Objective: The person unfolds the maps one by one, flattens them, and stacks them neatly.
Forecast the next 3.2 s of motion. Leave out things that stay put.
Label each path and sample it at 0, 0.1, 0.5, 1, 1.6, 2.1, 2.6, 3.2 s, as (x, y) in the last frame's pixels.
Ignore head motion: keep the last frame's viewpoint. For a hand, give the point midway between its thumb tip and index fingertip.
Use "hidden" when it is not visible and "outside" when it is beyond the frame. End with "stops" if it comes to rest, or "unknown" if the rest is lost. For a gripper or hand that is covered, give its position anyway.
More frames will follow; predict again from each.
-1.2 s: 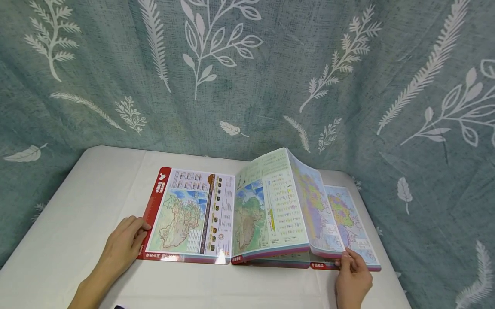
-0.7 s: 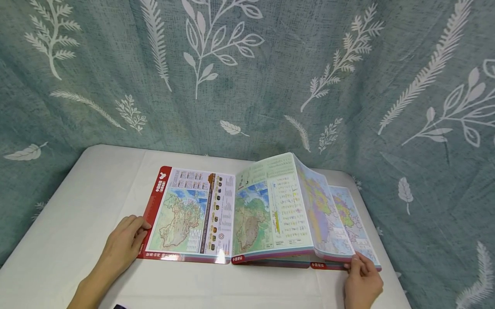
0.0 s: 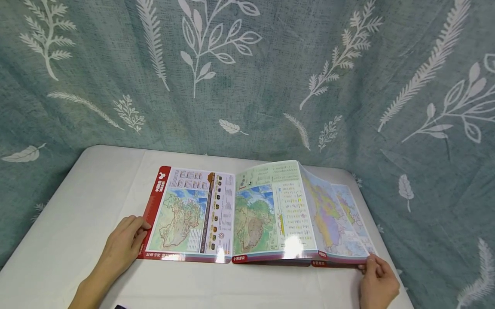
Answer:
left hand: (157, 228) (157, 228) (157, 228) (157, 228) (161, 229) (159, 220) (159, 219) (156, 215)
right hand: (373, 253) (375, 253) (378, 252) (383, 253) (381, 254) (375, 253) (378, 253) (356, 238)

